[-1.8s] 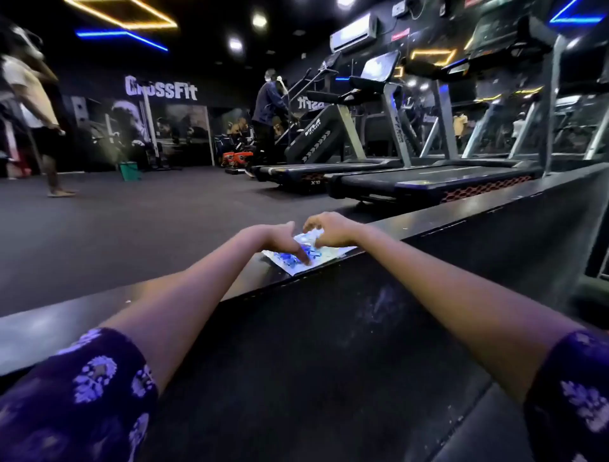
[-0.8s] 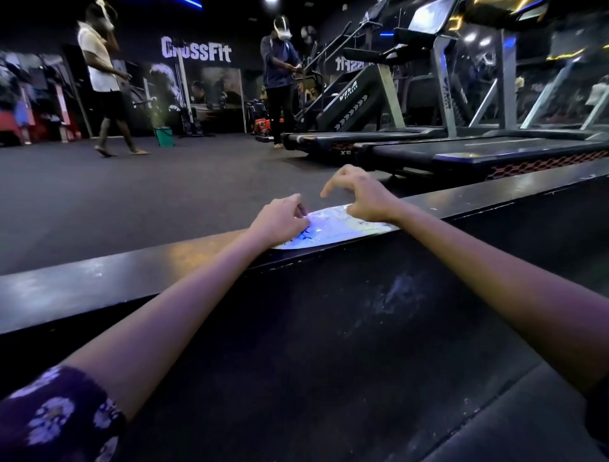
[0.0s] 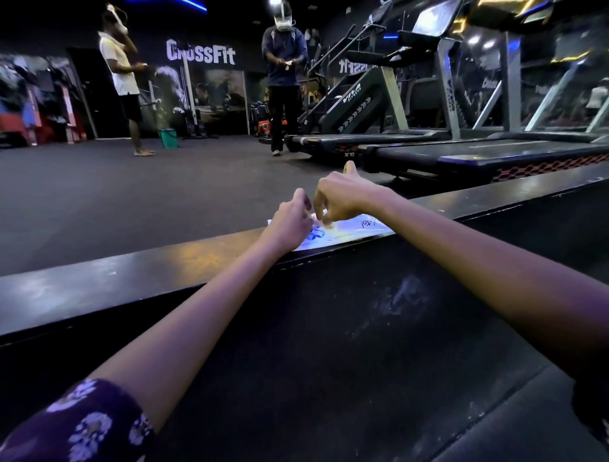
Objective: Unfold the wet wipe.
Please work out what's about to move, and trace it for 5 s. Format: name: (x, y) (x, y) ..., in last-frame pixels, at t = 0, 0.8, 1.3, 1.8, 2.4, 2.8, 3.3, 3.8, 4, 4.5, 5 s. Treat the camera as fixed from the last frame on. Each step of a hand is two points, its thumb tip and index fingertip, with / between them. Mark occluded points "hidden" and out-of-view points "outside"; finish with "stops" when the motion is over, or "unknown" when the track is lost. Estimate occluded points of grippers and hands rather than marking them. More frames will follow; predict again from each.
white wet wipe: hidden hidden hidden (326, 208) (327, 209) (321, 202) (322, 192) (330, 159) (325, 169) (311, 193) (379, 213)
left hand: (304, 218)/(307, 208) (306, 212)/(308, 210) (320, 220)/(313, 220) (316, 212)/(311, 207) (312, 221)/(312, 205) (304, 201)/(302, 195) (328, 216)/(315, 198) (330, 223)/(326, 207) (330, 193)/(317, 187) (295, 180)/(291, 186) (361, 206)/(358, 199)
right hand: (326, 217)/(320, 217) (330, 200)/(327, 203) (319, 207)/(319, 205) (325, 201)/(325, 200) (323, 196)/(322, 197) (334, 209)/(338, 203) (329, 182)/(326, 180) (365, 126)/(351, 132) (349, 141)/(340, 152) (333, 202)/(331, 204) (397, 215)/(412, 210)

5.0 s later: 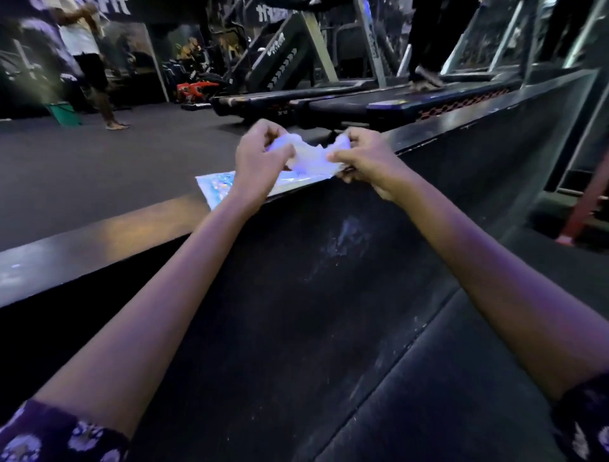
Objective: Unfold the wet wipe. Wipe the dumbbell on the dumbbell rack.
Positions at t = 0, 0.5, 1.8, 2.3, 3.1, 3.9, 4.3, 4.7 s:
white wet wipe: (310, 156) (437, 270) (552, 215) (569, 193) (594, 160) outside outside outside
left hand: (291, 151)/(287, 143) (432, 265)/(434, 259) (543, 214)/(543, 207) (552, 192)/(558, 189) (581, 155)/(579, 148) outside outside outside
right hand: (328, 157)/(340, 149) (448, 259)/(449, 243) (548, 214)/(550, 211) (589, 196)/(587, 193) outside outside outside outside

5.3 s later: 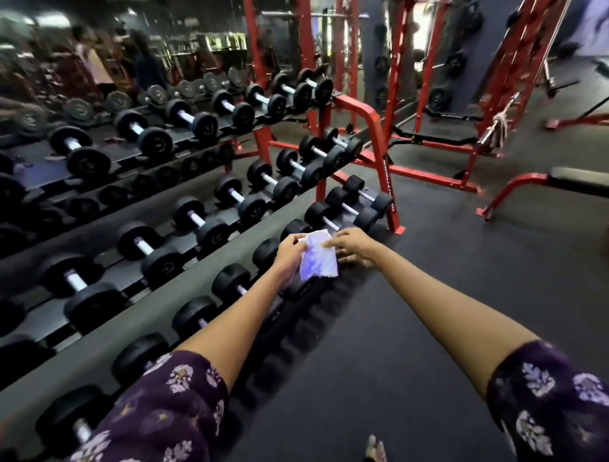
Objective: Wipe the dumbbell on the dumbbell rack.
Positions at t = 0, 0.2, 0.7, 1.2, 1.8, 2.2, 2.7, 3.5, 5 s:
white wet wipe: (318, 255) (338, 215) (374, 147) (383, 121) (381, 98) (364, 90) (356, 81) (354, 76) (318, 81)
left hand: (308, 250)/(312, 242) (337, 204)/(332, 213) (364, 144)/(367, 148) (375, 121)/(376, 122) (374, 99)/(374, 96) (359, 92)/(358, 87) (353, 83)/(351, 79) (353, 79)/(350, 74) (328, 73)/(322, 77)
right hand: (322, 247)/(331, 243) (346, 208)/(351, 205) (379, 146)/(380, 142) (388, 119)/(390, 115) (385, 97)/(388, 92) (368, 90)/(369, 86) (359, 83)/(361, 78) (354, 75)/(357, 72) (320, 82)/(318, 84)

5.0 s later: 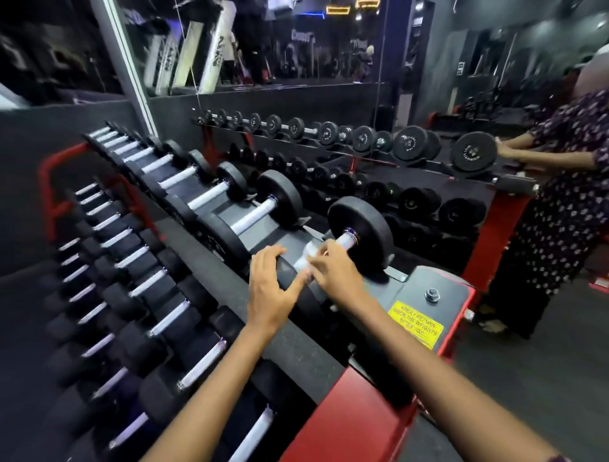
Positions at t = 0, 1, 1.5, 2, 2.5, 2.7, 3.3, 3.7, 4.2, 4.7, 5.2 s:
white wet wipe: (306, 257) (303, 267) (319, 250) (340, 240) (326, 253) (326, 250) (308, 264) (313, 257) (311, 265) (309, 260) (321, 253)
left hand: (307, 264)/(288, 253) (310, 276)/(296, 261) (310, 275)/(296, 262) (309, 275)/(299, 259) (309, 276)/(298, 262) stops
right hand: (309, 265)/(311, 265) (309, 273)/(303, 269) (331, 263)/(320, 257) (351, 251)/(345, 250) (338, 266)/(335, 266) (339, 260)/(333, 258) (318, 264)/(306, 259) (320, 283)/(290, 260) (333, 296)/(300, 264) (324, 285)/(289, 263) (342, 263)/(321, 255)

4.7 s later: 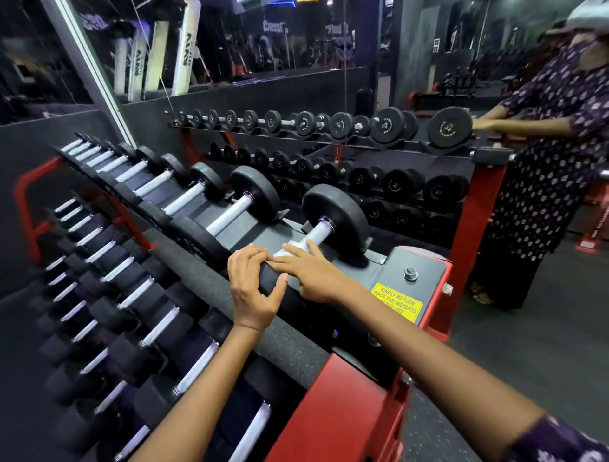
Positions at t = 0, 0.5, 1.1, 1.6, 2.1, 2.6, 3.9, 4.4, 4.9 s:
white wet wipe: (285, 253) (297, 245) (318, 224) (323, 225) (326, 238) (307, 237) (299, 270) (291, 269) (296, 276)
right hand: (302, 277)/(265, 258) (319, 253)/(298, 247) (327, 243)/(324, 221) (334, 246)/(330, 231) (317, 251)/(322, 241) (323, 246)/(328, 234) (337, 231)/(297, 272) (293, 258)/(298, 262) (313, 250)/(297, 274)

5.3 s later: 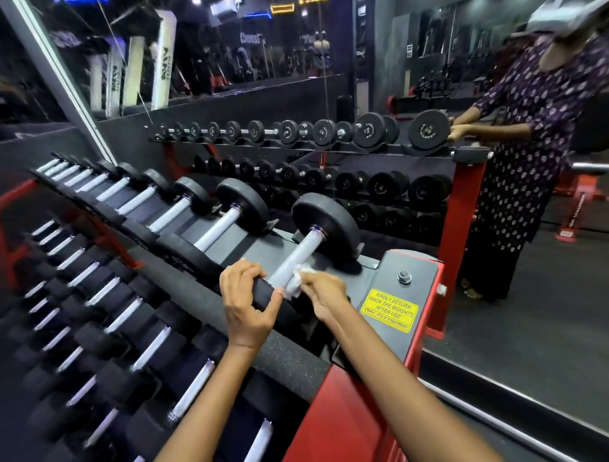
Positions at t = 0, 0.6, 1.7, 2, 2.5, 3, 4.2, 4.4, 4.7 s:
white wet wipe: (298, 278) (306, 265) (275, 271) (283, 262) (279, 275) (283, 262) (258, 244) (193, 235) (87, 286)
left hand: (277, 284)/(265, 274) (276, 282)/(264, 275) (279, 285)/(262, 265) (279, 283)/(262, 264) (284, 299)/(257, 261) (279, 310)/(250, 255) (237, 292)/(239, 251) (193, 252)/(194, 233) (92, 286)/(79, 288)
right hand: (292, 279)/(296, 275) (303, 261)/(303, 254) (276, 276)/(277, 275) (291, 252)/(289, 252) (290, 275)/(287, 269) (294, 266)/(293, 270) (263, 244)/(258, 245) (189, 245)/(183, 246) (83, 281)/(84, 292)

